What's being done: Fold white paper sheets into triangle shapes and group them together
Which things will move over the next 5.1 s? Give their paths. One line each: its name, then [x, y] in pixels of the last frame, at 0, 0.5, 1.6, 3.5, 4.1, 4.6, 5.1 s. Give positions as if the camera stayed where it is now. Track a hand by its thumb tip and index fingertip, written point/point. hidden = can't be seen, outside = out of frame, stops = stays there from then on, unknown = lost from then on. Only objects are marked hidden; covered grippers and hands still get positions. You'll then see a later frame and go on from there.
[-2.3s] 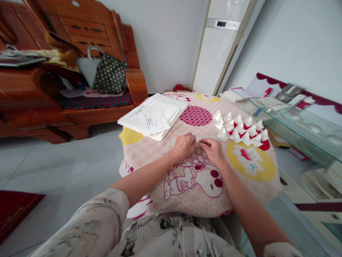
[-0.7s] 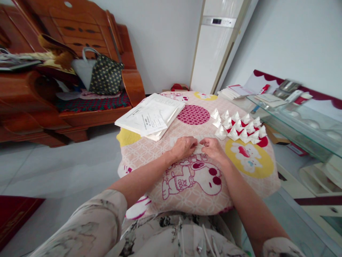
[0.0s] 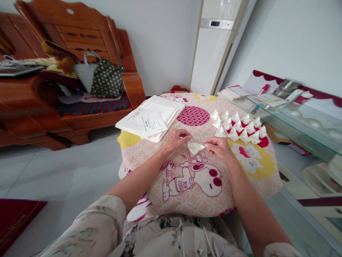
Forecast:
folded white paper triangle: [196, 148] [195, 150] [196, 148] [272, 146] [271, 143] stops
left hand: [191, 137]/[191, 139] [192, 147]/[193, 147] [191, 143]/[193, 140] [188, 140]/[189, 140] [186, 140]/[188, 140] stops
right hand: [205, 145]/[203, 145] [199, 149]/[201, 153] [199, 149]/[199, 146] [274, 147]/[267, 145] [257, 141]/[253, 142] [204, 148]/[203, 151] [205, 148]/[204, 151]

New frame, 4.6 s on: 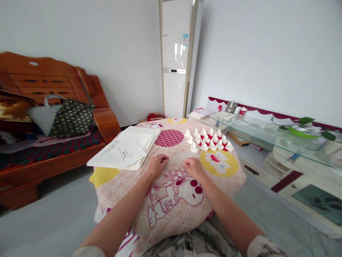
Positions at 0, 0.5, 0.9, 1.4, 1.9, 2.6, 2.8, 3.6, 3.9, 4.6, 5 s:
small white paper sheet: [131, 153] [131, 153] [131, 153] [136, 149] [144, 150] [171, 160] [174, 161] stops
left hand: [166, 161]/[168, 161] [166, 161]/[168, 161] [162, 158]/[163, 160] [150, 156]/[150, 149] [154, 155]/[155, 157] [176, 163]/[174, 168] [172, 159]/[173, 166] [171, 171]/[177, 164] [170, 161]/[166, 168] [170, 168]/[165, 173] [165, 161]/[163, 164]
right hand: [185, 165]/[185, 168] [185, 164]/[185, 168] [186, 164]/[186, 169] [185, 165]/[188, 169] [186, 165]/[189, 170] [183, 165]/[183, 169] [185, 165]/[186, 169] [190, 159]/[190, 161] [189, 159]/[189, 161] [186, 163]/[188, 167] [184, 158]/[186, 161]

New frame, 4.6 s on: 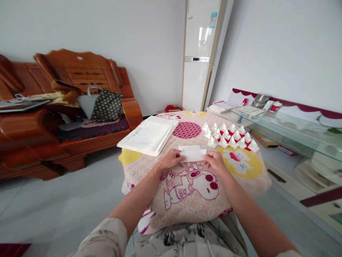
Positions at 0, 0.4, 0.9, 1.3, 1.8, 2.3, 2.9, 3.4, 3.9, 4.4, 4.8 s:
left hand: [186, 158]/[181, 163] [181, 152]/[179, 155] [180, 154]/[178, 158] [181, 154]/[178, 158] [181, 154]/[178, 158] [181, 154]/[178, 158] [179, 154]/[178, 151] [184, 155]/[190, 154] [183, 161]/[193, 161] [182, 162]/[192, 164] [182, 162]/[193, 164]
right hand: [203, 156]/[204, 160] [200, 151]/[202, 154] [199, 153]/[199, 148] [200, 152]/[198, 154] stops

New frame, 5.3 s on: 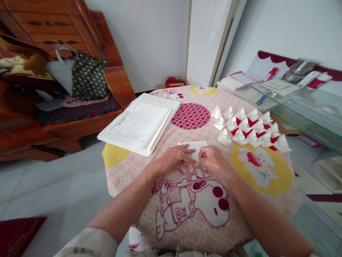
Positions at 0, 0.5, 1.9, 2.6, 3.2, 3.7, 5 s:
small white paper sheet: [194, 150] [196, 151] [192, 151] [193, 136] [194, 147] [191, 158] [195, 162]
left hand: [182, 160]/[195, 163] [182, 160]/[195, 163] [186, 144]/[191, 140] [186, 136]/[185, 137] [195, 150]/[195, 143] [189, 140]/[185, 144] [190, 155]/[197, 156]
right hand: [204, 160]/[200, 161] [208, 155]/[206, 156] [200, 157]/[198, 159] [201, 143]/[200, 148] [205, 145]/[205, 149] [200, 151]/[202, 156] [201, 158]/[199, 155]

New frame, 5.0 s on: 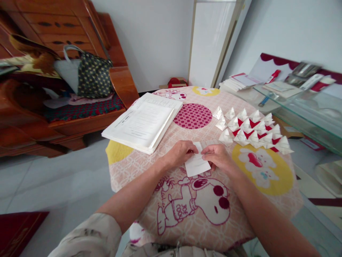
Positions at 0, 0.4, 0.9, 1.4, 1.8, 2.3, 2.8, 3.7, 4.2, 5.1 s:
small white paper sheet: [197, 161] [196, 162] [198, 158] [196, 152] [195, 152] [194, 151] [193, 151] [193, 150] [193, 151] [196, 151]
left hand: [192, 154]/[198, 156] [190, 158]/[197, 160] [197, 175]/[204, 164] [196, 166]/[196, 168] [191, 149]/[189, 154] [188, 148]/[188, 146] [184, 148]/[184, 140] [184, 149]/[184, 140] [184, 149]/[184, 139] [188, 152]/[198, 152]
right hand: [202, 157]/[200, 155] [204, 157]/[203, 157] [204, 155]/[200, 154] [206, 155]/[201, 154] [207, 155]/[201, 154] [202, 151]/[202, 154] stops

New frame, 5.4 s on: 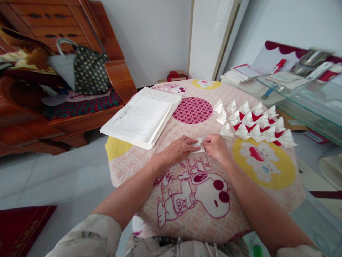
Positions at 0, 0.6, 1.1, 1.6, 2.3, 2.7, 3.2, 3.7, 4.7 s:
small white paper sheet: [198, 146] [195, 148] [196, 147] [196, 147] [193, 148] [195, 147] [196, 144] [193, 153] [201, 147]
left hand: [191, 150]/[201, 151] [191, 152]/[202, 150] [191, 152]/[203, 148] [190, 152]/[202, 146] [183, 153]/[199, 146] [189, 155]/[198, 147] [192, 144]/[196, 144] [192, 145]/[191, 147] [193, 139]/[195, 133]
right hand: [202, 143]/[204, 147] [200, 151]/[199, 152] [202, 151]/[200, 153] [202, 148]/[202, 150] [199, 150]/[199, 152] [202, 147]/[201, 147] [202, 145]/[200, 148] [205, 144]/[206, 148] [208, 138]/[211, 143]

